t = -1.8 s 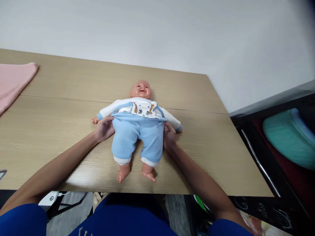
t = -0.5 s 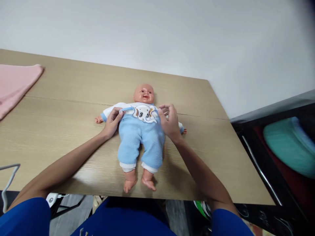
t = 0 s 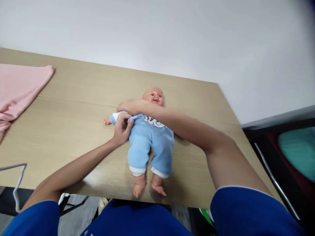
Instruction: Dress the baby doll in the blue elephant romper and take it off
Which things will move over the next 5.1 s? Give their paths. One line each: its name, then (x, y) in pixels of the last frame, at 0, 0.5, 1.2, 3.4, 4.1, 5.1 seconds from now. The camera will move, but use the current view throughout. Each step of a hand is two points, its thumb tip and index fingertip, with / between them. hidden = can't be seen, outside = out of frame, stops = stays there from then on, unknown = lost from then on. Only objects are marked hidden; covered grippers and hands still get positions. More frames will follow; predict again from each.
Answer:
left hand: (132, 119)/(132, 121) (130, 126)/(128, 124) (125, 114)/(123, 116) unknown
right hand: (124, 115)/(122, 115) (138, 111)/(128, 107) (138, 118)/(139, 115) (153, 105)/(150, 108) (164, 116)/(165, 118) (192, 123)/(194, 116)

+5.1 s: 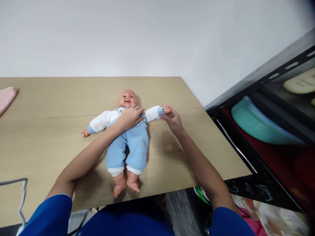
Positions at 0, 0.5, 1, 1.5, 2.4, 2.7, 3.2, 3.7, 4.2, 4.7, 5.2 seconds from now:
left hand: (146, 118)/(144, 117) (148, 122)/(148, 121) (147, 114)/(144, 115) (140, 119)/(139, 118) (142, 116)/(141, 113) (140, 115)/(140, 114) (138, 110)/(137, 109) (137, 110)/(137, 108) (135, 111)/(137, 111) (136, 111)/(135, 110) (137, 111)/(135, 109)
right hand: (158, 115)/(161, 109) (144, 125)/(144, 119) (144, 124)/(143, 120) (145, 125)/(144, 122) (148, 117)/(151, 118) (147, 116)/(150, 116) (139, 107)/(141, 113) (141, 110)/(142, 112) (160, 122)/(155, 116) (157, 127)/(158, 122) (158, 132)/(159, 116)

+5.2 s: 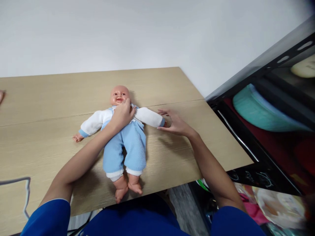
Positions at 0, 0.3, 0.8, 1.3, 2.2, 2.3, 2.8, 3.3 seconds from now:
left hand: (134, 108)/(132, 106) (134, 108)/(133, 104) (132, 116)/(129, 111) (105, 124)/(103, 123) (122, 187)/(107, 164) (129, 203)/(110, 173) (125, 199)/(115, 180) (140, 190)/(135, 167)
right hand: (157, 128)/(157, 112) (160, 122)/(162, 112) (140, 128)/(139, 125) (139, 121)/(140, 122) (128, 205)/(119, 171) (126, 198)/(118, 169) (136, 188)/(146, 161) (140, 187)/(144, 166)

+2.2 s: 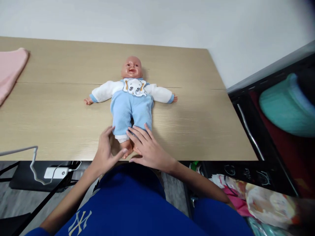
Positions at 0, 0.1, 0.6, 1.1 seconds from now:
left hand: (124, 147)/(114, 126) (128, 161)/(115, 134) (125, 157)/(120, 137) (139, 153)/(138, 134)
right hand: (127, 161)/(124, 133) (126, 157)/(123, 132) (135, 153)/(150, 130) (139, 153)/(146, 135)

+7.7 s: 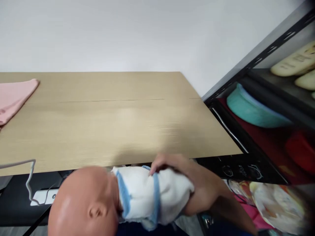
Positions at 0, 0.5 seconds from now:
baby doll in white top: (148, 195) (122, 196)
blue elephant romper: (156, 197) (149, 182)
right hand: (172, 210)/(152, 176) (130, 221)/(126, 216)

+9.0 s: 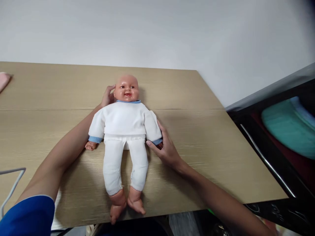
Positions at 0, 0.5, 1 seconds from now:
left hand: (113, 82)/(127, 86) (120, 84)/(129, 88) (121, 87)/(123, 88)

